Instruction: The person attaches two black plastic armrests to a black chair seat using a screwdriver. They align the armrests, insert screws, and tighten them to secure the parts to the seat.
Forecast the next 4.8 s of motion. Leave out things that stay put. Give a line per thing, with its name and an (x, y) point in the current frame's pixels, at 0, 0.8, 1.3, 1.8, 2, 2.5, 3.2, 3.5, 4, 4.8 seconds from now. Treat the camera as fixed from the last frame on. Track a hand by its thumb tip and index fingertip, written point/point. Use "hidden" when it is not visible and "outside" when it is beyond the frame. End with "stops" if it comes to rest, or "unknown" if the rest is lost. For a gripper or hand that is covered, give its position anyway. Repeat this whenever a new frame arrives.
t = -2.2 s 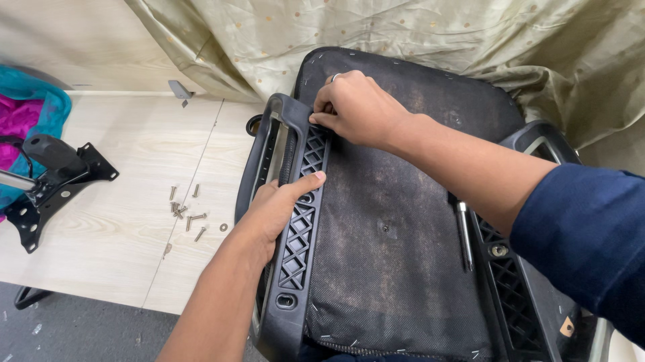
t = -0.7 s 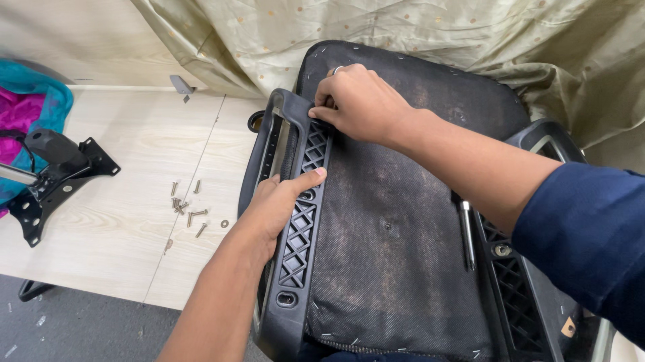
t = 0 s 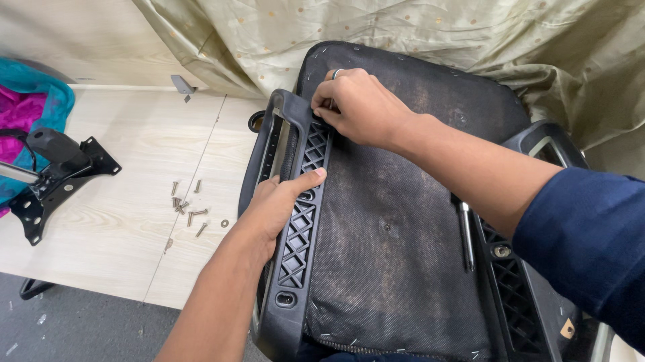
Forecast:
left hand: (322, 173)/(316, 186) (323, 174)/(316, 189) (324, 173)/(315, 187) (324, 173)/(314, 189) (323, 173)/(314, 188) (324, 173)/(315, 186) (324, 172)/(317, 188) (322, 173)/(316, 187) (321, 171)/(315, 187) (312, 135)/(311, 165)
right hand: (319, 112)/(318, 106) (321, 116)/(318, 108) (321, 114)/(320, 108) (321, 116)/(325, 110) (322, 114)/(329, 107) (319, 116)/(323, 109) (318, 111)/(322, 105) (321, 114)/(321, 108) (317, 109)/(319, 108) (429, 155)/(453, 124)

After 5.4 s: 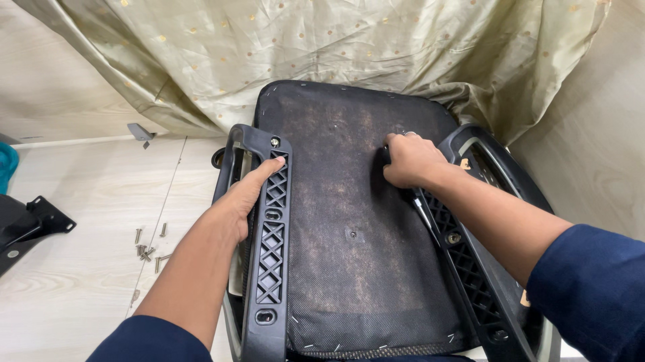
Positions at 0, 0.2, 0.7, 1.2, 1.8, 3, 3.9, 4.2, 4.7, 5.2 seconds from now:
black-handled screwdriver: (414, 197) (392, 181) (351, 111) (343, 106) (323, 87) (298, 89) (300, 84) (310, 84) (312, 85) (304, 80)
left hand: (282, 161)/(287, 185) (281, 158)/(286, 183) (278, 154)/(282, 177) (280, 154)/(281, 175) (281, 155)/(275, 177) (283, 160)/(276, 175) (280, 157)/(285, 175) (283, 159)/(285, 174) (286, 152)/(284, 168) (282, 147)/(281, 167)
right hand: (391, 170)/(390, 144) (369, 151)/(373, 126) (357, 76)/(371, 30) (340, 88)/(351, 36) (318, 74)/(339, 26) (278, 57)/(280, 37) (276, 59)/(301, 39) (297, 72)/(296, 40) (299, 75)/(298, 44) (296, 70)/(290, 39)

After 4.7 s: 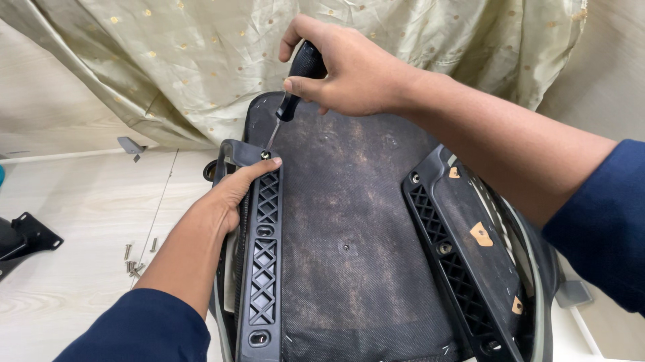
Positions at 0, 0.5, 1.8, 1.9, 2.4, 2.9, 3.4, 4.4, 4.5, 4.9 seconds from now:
black-handled screwdriver: (290, 103) (285, 99) (282, 99) (285, 101) (287, 100) (280, 101) (281, 96) (279, 94) stops
right hand: (288, 86)/(286, 55) (285, 81)/(278, 51) (280, 67)/(281, 52) (276, 62)/(287, 56) (290, 67)/(288, 41) (276, 66)/(269, 52) (275, 59)/(266, 34) (277, 57)/(277, 49) (265, 46)/(251, 26) (267, 51)/(256, 30)

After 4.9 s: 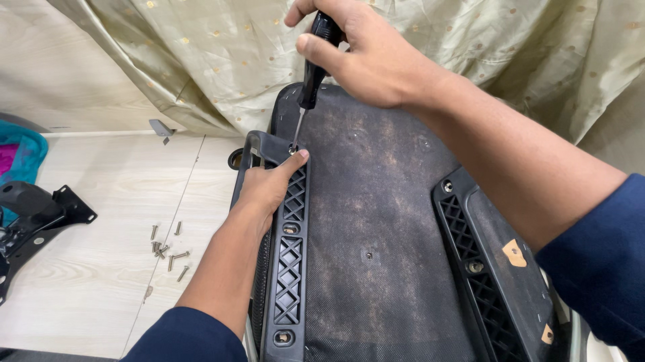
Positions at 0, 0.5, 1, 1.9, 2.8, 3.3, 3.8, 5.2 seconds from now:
black-handled screwdriver: (311, 86) (315, 87) (315, 88) (315, 90) (346, 99) (390, 163) (394, 203) (436, 240)
left hand: (307, 155)/(292, 175) (307, 155)/(294, 174) (308, 156)/(291, 175) (306, 156)/(291, 175) (304, 163)/(298, 183) (287, 200)/(290, 199) (300, 215)/(296, 214) (272, 219)/(260, 223)
right hand: (304, 44)/(294, 20) (309, 39)/(289, 18) (312, 44)/(303, 36) (311, 54)/(309, 39) (358, 56)/(367, 44) (396, 108)/(402, 120) (382, 161)/(403, 168) (408, 202)/(427, 184)

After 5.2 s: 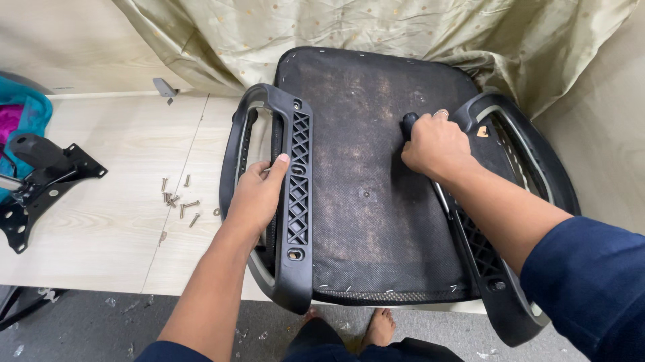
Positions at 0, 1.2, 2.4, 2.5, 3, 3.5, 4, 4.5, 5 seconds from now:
black plastic armrest: (295, 174) (256, 182) (266, 174) (266, 174) (271, 175) (271, 174) (270, 176) (260, 164) (260, 164)
black-handled screwdriver: (434, 181) (402, 161) stops
silver screw: hidden hidden hidden hidden hidden (174, 200) (174, 192) (190, 174) (228, 193)
left hand: (285, 156)/(271, 165) (195, 220)/(198, 210) (191, 210)/(189, 202) (191, 211)/(184, 200) (178, 213)/(165, 211) (181, 204)/(176, 197) (178, 194)/(178, 192) (191, 180)/(189, 171) (230, 199)/(203, 158)
right hand: (410, 150)/(429, 133) (210, 155)/(208, 149) (216, 193)/(223, 193) (216, 192)/(224, 194) (220, 191)/(226, 190) (219, 193)/(227, 192) (218, 194)/(227, 192) (189, 176)/(204, 178) (227, 190)/(231, 188)

